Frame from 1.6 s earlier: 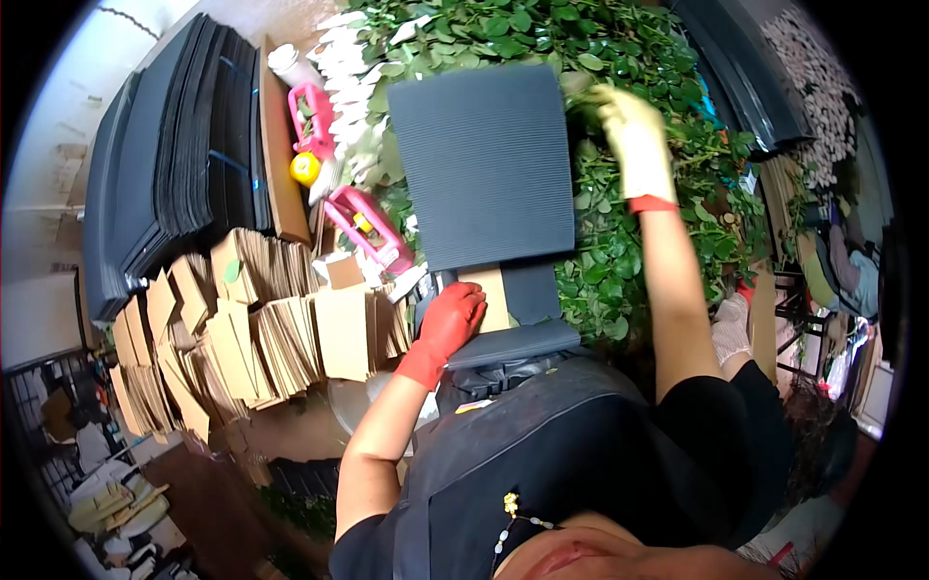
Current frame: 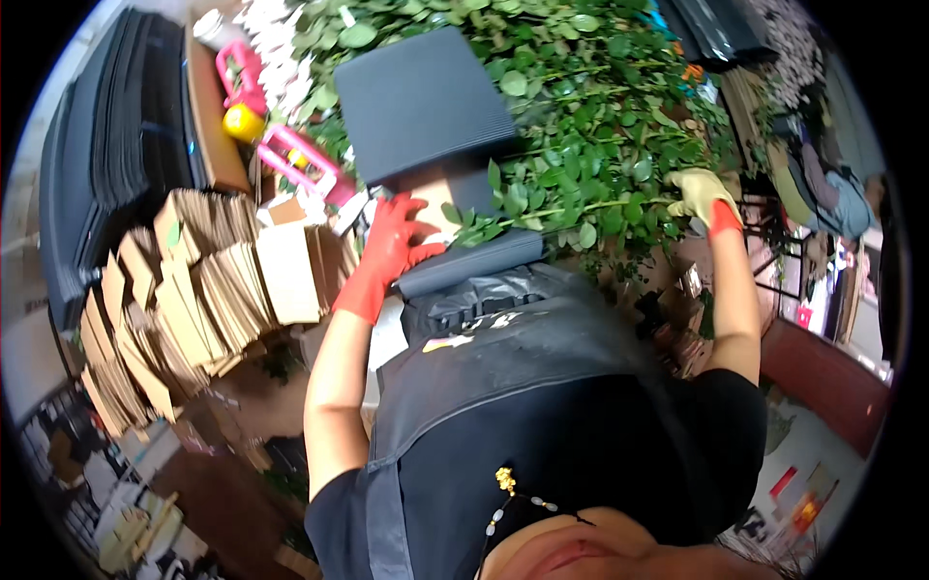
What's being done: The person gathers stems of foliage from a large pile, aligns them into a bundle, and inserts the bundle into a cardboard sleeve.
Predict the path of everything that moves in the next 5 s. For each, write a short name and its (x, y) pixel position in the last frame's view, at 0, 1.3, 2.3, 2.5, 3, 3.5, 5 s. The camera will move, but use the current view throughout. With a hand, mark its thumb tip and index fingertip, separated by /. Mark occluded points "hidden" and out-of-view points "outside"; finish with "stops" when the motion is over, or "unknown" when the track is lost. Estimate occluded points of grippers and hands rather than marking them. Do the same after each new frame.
leafy rose stem: hidden (526, 125) (551, 202) (551, 202) hidden hidden hidden
leafy rose stem: hidden hidden (523, 89) (542, 72) (530, 180) (538, 186) hidden
left hand: (441, 248)/(435, 229) (434, 255)/(435, 216) (438, 242)/(437, 217) (437, 232)/(437, 216) (439, 230)/(417, 189) (438, 233)/(434, 204) (433, 223)/(429, 201)
right hand: (679, 195)/(674, 180) (659, 134)/(631, 104) (534, 91)/(530, 83) (588, 81)/(580, 72) (623, 166)/(618, 158) (554, 99)/(539, 74) (609, 106)/(585, 81)

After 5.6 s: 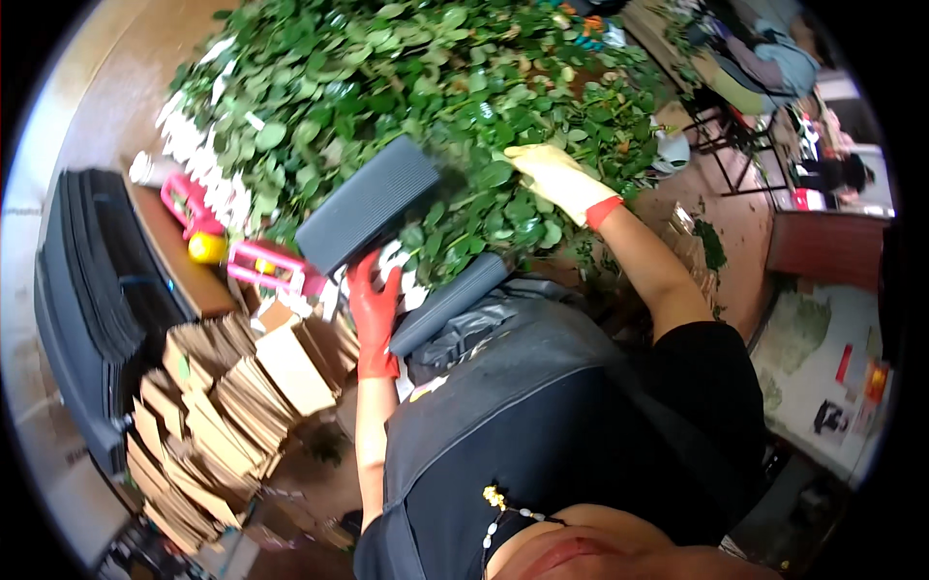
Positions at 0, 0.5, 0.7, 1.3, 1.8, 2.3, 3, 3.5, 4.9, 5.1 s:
leafy rose stem: hidden hidden hidden (415, 108) (449, 125) (468, 192) (471, 191) stops
left hand: (397, 272)/(378, 254) (395, 277)/(377, 258) (399, 278)/(381, 257) (402, 276)/(384, 258) (402, 271)/(382, 251) (405, 265)/(393, 255) (364, 258)/(368, 263) (366, 266)/(361, 273) (349, 293)/(341, 298) (386, 274)/(380, 282)
right hand: (528, 175)/(508, 162) (522, 181)/(496, 161) (513, 159)/(497, 148) (446, 95)/(427, 90) (476, 118)/(461, 110) (514, 164)/(488, 160) (415, 231)/(417, 224) (420, 232)/(426, 220) (425, 241)/(438, 222) (431, 244)/(432, 222)

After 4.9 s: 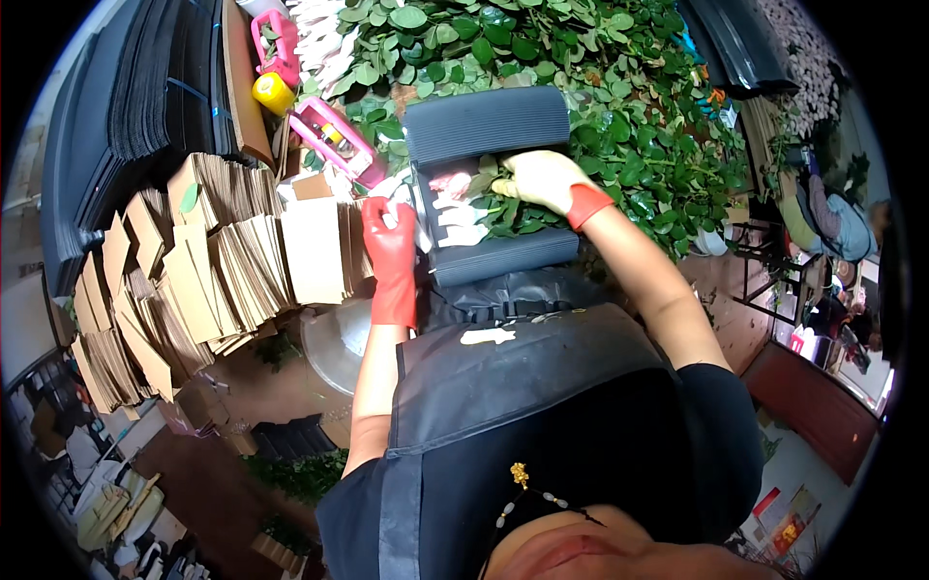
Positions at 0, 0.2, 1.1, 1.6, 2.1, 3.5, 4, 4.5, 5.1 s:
leafy rose stem: (566, 171) (564, 173) (548, 169) (548, 169) (548, 169) hidden hidden hidden hidden
left hand: (404, 200)/(392, 202) (446, 201)/(432, 207) (427, 235)/(410, 232) (417, 232)/(421, 234) (425, 259)/(409, 250) (468, 221)/(441, 187) (454, 205)/(419, 178) (464, 193)/(417, 170) (454, 196)/(405, 170)
right hand: (500, 190)/(518, 180) (503, 195)/(512, 177) (508, 200)/(512, 172) (492, 234)/(493, 227) (475, 229)/(482, 227) (472, 202)/(483, 201) (477, 184)/(477, 182) (475, 188)/(482, 184) (458, 179)/(472, 177)

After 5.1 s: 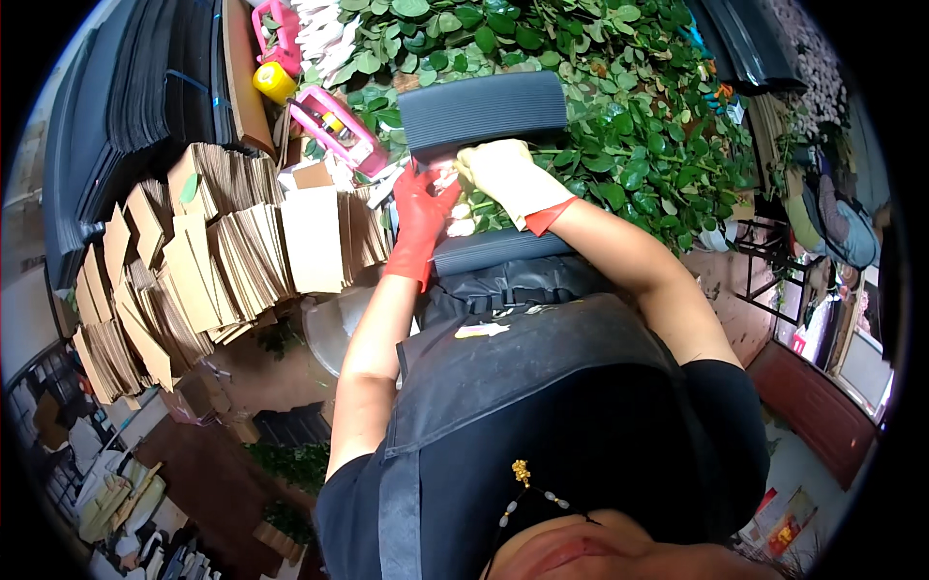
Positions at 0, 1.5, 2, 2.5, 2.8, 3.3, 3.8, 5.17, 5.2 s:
dark corrugated wrapping sheet: (486, 139) (488, 188) (493, 172) (493, 156) stops
small brown cardboard piece: hidden hidden hidden (324, 245) (345, 244) (485, 181) (477, 190) (487, 198) (488, 196)
left hand: (456, 186)/(406, 159) (460, 205)/(453, 183) (481, 207)/(495, 157) (490, 201)/(489, 149) (495, 199)/(493, 145) (498, 204)/(497, 155) (450, 198)/(440, 160) (499, 217)/(500, 155) (499, 217)/(500, 154)
right hand: (459, 169)/(474, 167) (509, 211)/(497, 167) (491, 254)/(482, 231) (337, 221)/(305, 221) (366, 215)/(322, 220) (489, 189)/(489, 187) (480, 190)/(505, 201) (493, 206)/(504, 199) (493, 205)/(503, 198)

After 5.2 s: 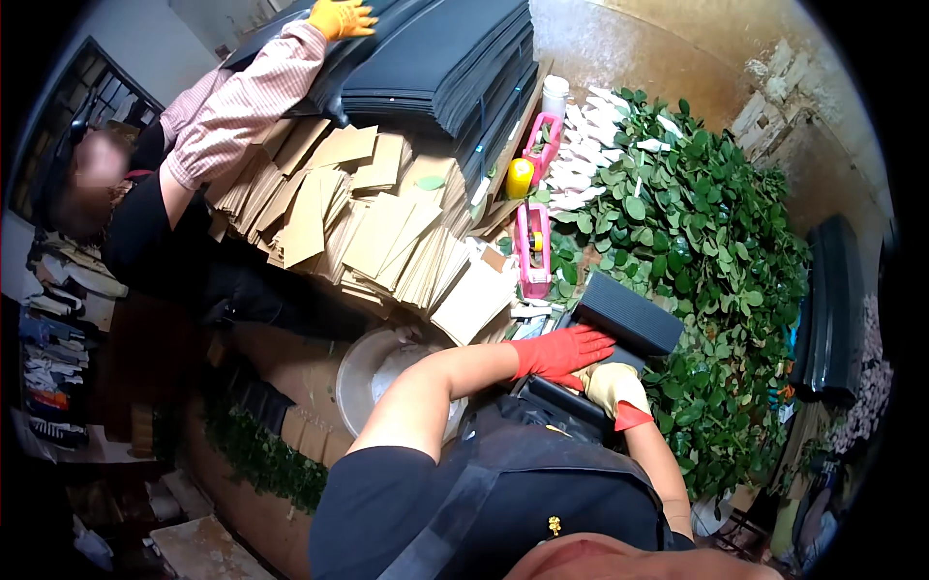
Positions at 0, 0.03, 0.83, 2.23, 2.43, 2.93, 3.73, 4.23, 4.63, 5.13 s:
black-handled scissors: hidden hidden hidden hidden hidden hidden hidden (755, 437) (802, 416) (696, 335)
left hand: (580, 389)/(612, 348) (580, 389)/(613, 347) (557, 382)/(588, 347) (535, 370)/(573, 341) (526, 375)/(565, 342) (532, 377)/(569, 346) (532, 383)/(568, 347) (512, 374)/(552, 341) (524, 371)/(561, 340) (695, 300)/(693, 258)
right hand: (580, 379)/(588, 381) (580, 378)/(588, 381) (578, 378)/(587, 385) (767, 460)/(767, 457) (749, 453)/(752, 451) (749, 450)/(754, 452) (745, 446)/(758, 448) (752, 444)/(757, 446) (800, 437)/(796, 430) (715, 362)/(719, 340)

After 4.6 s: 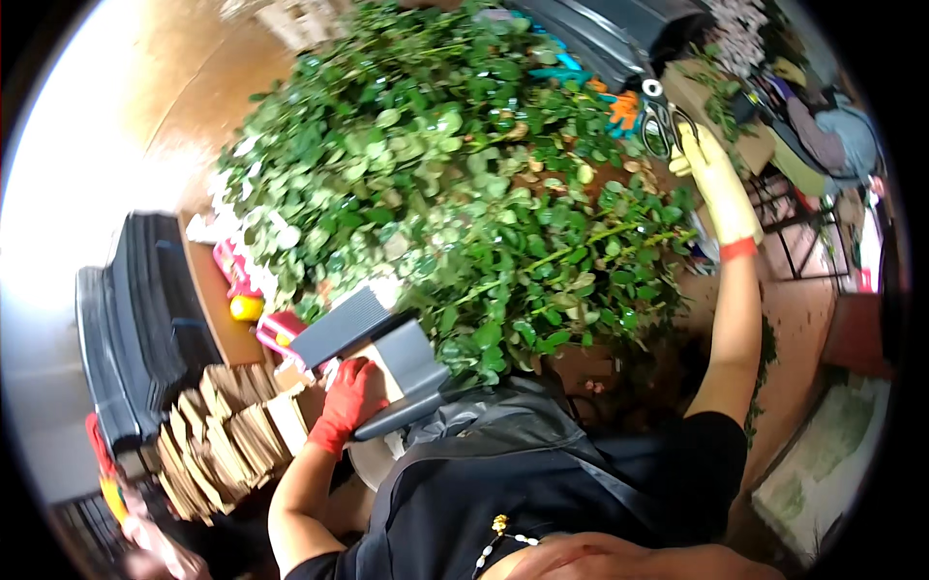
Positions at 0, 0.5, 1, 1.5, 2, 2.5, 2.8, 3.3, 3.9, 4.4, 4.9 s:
black-handled scissors: (659, 116) (351, 313) (305, 310) (312, 279) (306, 209) (308, 208) (297, 210) (310, 208) (476, 153) (348, 162) (259, 233)
light green tie strap: (273, 215) (273, 215) (273, 215) (273, 215) (273, 215) (275, 197) (280, 197) (276, 196) (202, 322) (157, 538) (313, 464)
left hand: (383, 404)/(372, 363) (291, 324)/(276, 281) (214, 295)/(223, 269) (218, 252)/(225, 229) (280, 203)/(292, 199) (300, 202)/(312, 208) (310, 209)/(319, 210) (316, 208)/(327, 210) (235, 259)/(245, 263) (136, 451)/(158, 453) outside/(299, 577)
right hand: (685, 137)/(674, 133) (385, 313)/(377, 281) (310, 330)/(313, 284) (304, 286)/(302, 251) (309, 224)/(315, 198) (301, 215)/(312, 210) (294, 219)/(306, 219) (306, 216)/(316, 206) (472, 159)/(470, 145) (356, 177)/(346, 153) (261, 250)/(258, 223)

